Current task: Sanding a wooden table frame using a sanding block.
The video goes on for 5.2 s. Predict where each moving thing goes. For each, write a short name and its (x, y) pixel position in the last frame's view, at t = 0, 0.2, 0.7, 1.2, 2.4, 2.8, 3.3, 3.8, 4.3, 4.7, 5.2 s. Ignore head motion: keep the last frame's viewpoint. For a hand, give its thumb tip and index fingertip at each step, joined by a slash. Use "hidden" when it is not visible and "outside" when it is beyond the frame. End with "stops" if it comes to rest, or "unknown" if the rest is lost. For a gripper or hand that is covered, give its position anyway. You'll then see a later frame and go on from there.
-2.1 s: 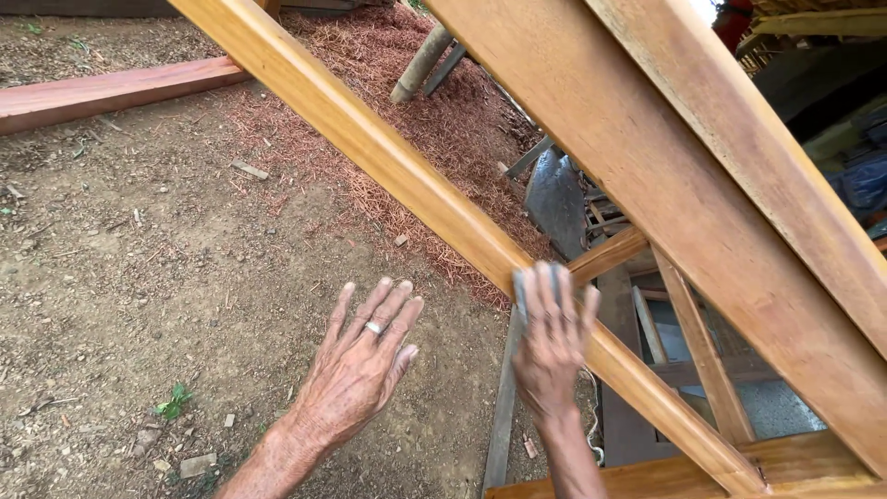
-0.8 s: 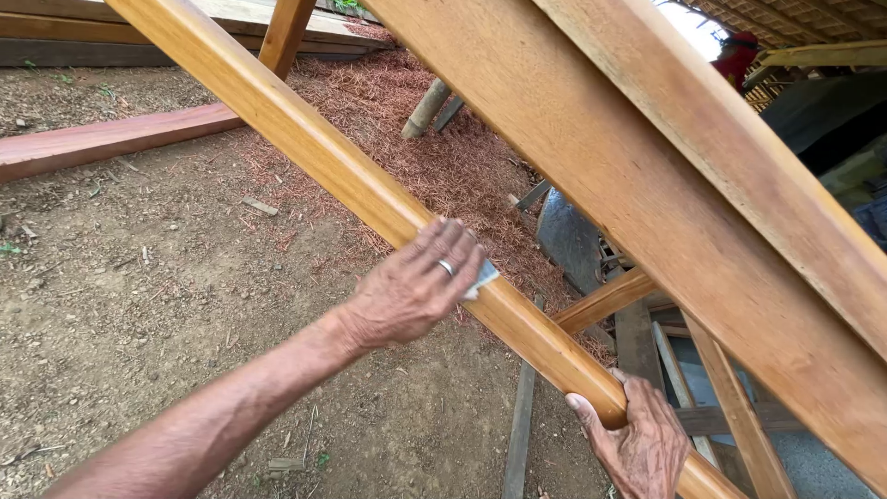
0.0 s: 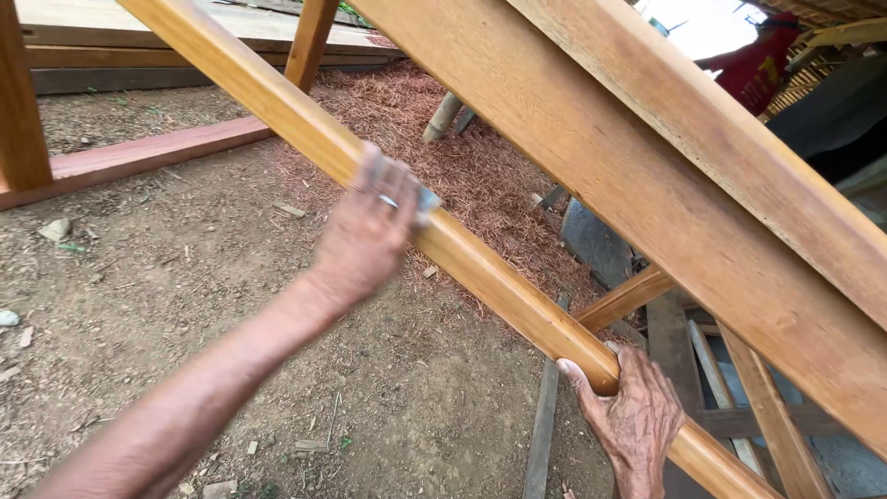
grey sandpaper pad: (410, 195) (520, 288) (386, 181) (360, 174) (411, 232) (394, 211) (271, 111) (488, 288) (315, 143) (398, 234) (381, 203)
left hand: (409, 214)/(403, 171) (519, 311)/(531, 271) (402, 194)/(392, 160) (366, 192)/(365, 154) (405, 254)/(405, 219) (414, 228)/(388, 198) (300, 133)/(264, 98) (480, 302)/(476, 271) (335, 165)/(305, 125) (397, 256)/(397, 216) (397, 223)/(370, 191)
right hand: (564, 365)/(610, 349) (570, 369)/(619, 351) (584, 383)/(620, 353) (571, 371)/(619, 362) (574, 384)/(615, 362) (584, 380)/(624, 361) (572, 375)/(617, 363) (575, 377)/(619, 362) (572, 372)/(619, 359) (574, 378)/(620, 367) (577, 381)/(617, 366)

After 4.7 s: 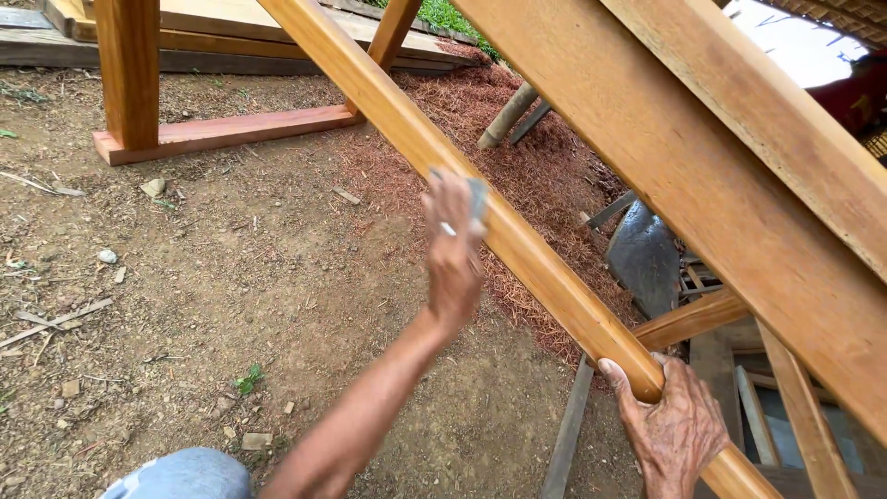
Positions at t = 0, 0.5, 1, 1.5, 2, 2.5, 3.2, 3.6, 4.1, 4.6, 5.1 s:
grey sandpaper pad: (463, 197) (450, 169) (369, 76) (579, 301) (385, 90) (599, 312) (372, 78) (511, 223) (414, 123) (503, 228) (498, 239)
left hand: (458, 218)/(464, 180) (461, 190)/(443, 156) (383, 95)/(359, 58) (575, 321)/(593, 293) (373, 108)/(389, 72) (579, 327)/(613, 301) (383, 91)/(386, 75) (506, 228)/(512, 202) (417, 132)/(420, 115) (484, 232)/(509, 200) (489, 255)/(501, 231)

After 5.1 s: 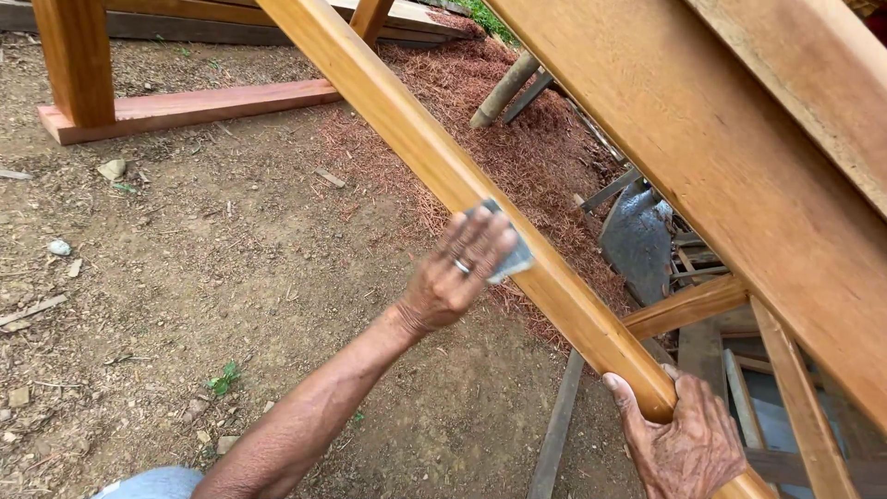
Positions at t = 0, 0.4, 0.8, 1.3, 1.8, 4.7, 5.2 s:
grey sandpaper pad: (500, 241) (370, 118) (599, 343) (423, 125) (389, 73) (506, 202) (430, 79)
left hand: (489, 257)/(504, 235) (356, 155)/(367, 100) (575, 355)/(617, 340) (427, 145)/(430, 105) (393, 108)/(397, 57) (493, 229)/(512, 197) (434, 111)/(435, 64)
right hand: (610, 380)/(665, 373) (610, 377)/(666, 372) (636, 379)/(673, 386) (709, 428)/(711, 418) unknown

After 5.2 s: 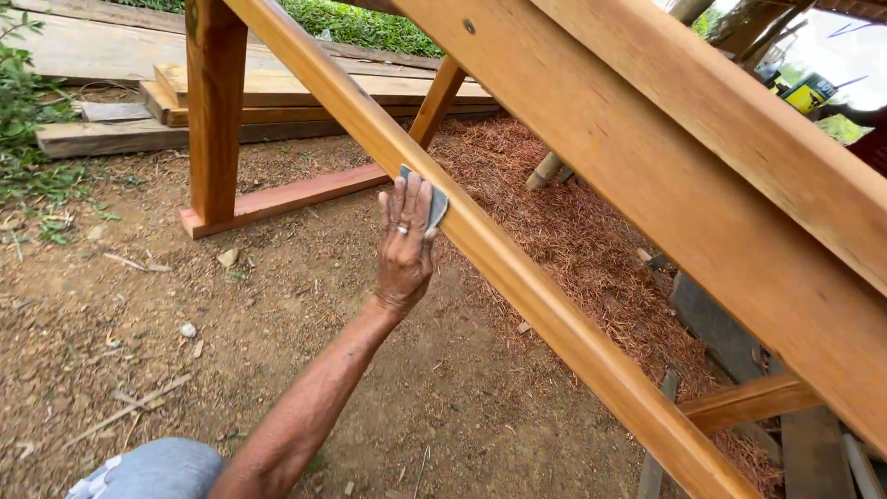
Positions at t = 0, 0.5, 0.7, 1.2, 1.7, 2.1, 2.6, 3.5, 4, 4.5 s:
grey sandpaper pad: (424, 197) (438, 252) (489, 301) (397, 208) (534, 327) (518, 303) (475, 280) (815, 389) (514, 158) (641, 255)
left hand: (432, 222)/(426, 185) (438, 271)/(443, 238) (477, 331)/(499, 294) (398, 226)/(417, 203) (529, 340)/(551, 315) (507, 323)/(540, 299) (462, 283)/(493, 263) (741, 428)/(831, 423) (509, 183)/(533, 147) (634, 284)/(652, 232)

